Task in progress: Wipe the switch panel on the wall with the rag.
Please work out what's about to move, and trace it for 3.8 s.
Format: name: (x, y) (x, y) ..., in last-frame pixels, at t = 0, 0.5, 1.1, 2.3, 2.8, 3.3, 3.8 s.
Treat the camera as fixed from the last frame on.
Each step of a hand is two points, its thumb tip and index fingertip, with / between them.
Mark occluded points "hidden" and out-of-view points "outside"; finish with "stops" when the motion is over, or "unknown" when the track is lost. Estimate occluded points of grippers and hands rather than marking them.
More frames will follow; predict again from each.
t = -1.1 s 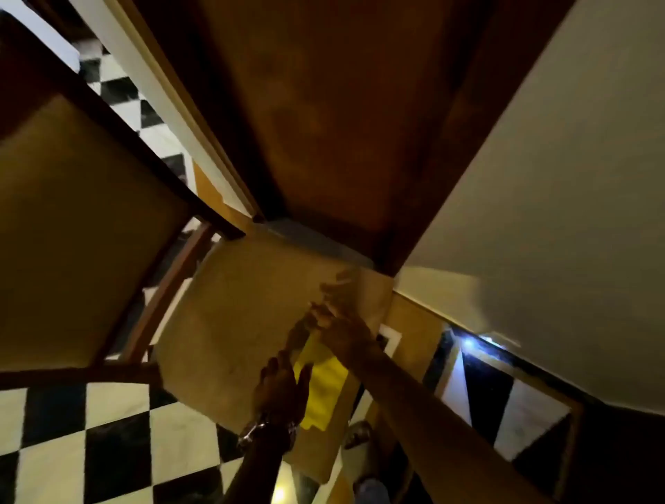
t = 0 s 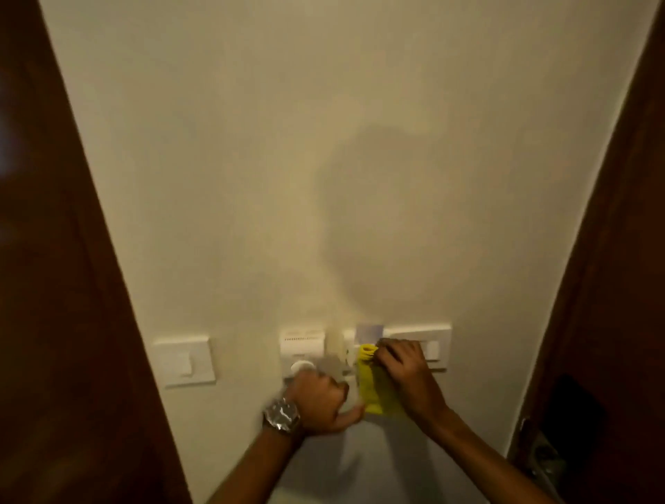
yellow rag: (376, 380) (376, 366) (374, 381) (360, 370) (366, 380) (364, 378) (365, 373)
left hand: (360, 394)/(322, 401) (356, 201)/(358, 150) (353, 193)/(353, 145) stops
right hand: (379, 364)/(377, 356) (358, 369)/(370, 350) (363, 387)/(370, 360) (343, 375)/(353, 345) (357, 379)/(362, 356) (361, 378)/(358, 353) (361, 373)/(360, 348)

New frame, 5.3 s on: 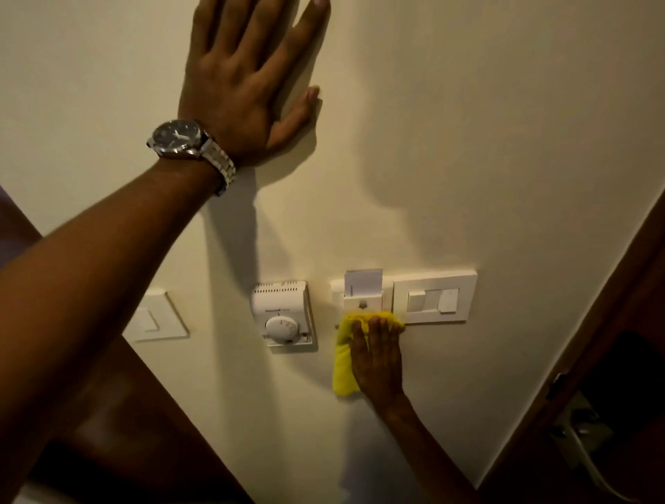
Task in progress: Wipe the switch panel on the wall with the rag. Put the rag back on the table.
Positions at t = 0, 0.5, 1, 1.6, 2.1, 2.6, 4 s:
yellow rag: (357, 347) (349, 332) (348, 337) (348, 314) (357, 351) (347, 349) outside
left hand: (309, 72)/outside (310, 75)/outside (309, 76)/outside (311, 78)/outside (307, 75)/outside (311, 76)/outside outside
right hand: (357, 339)/(366, 314) (346, 325)/(347, 299) (338, 333)/(347, 305) (331, 309)/(345, 278) (350, 344)/(358, 318) (348, 340)/(343, 316) outside

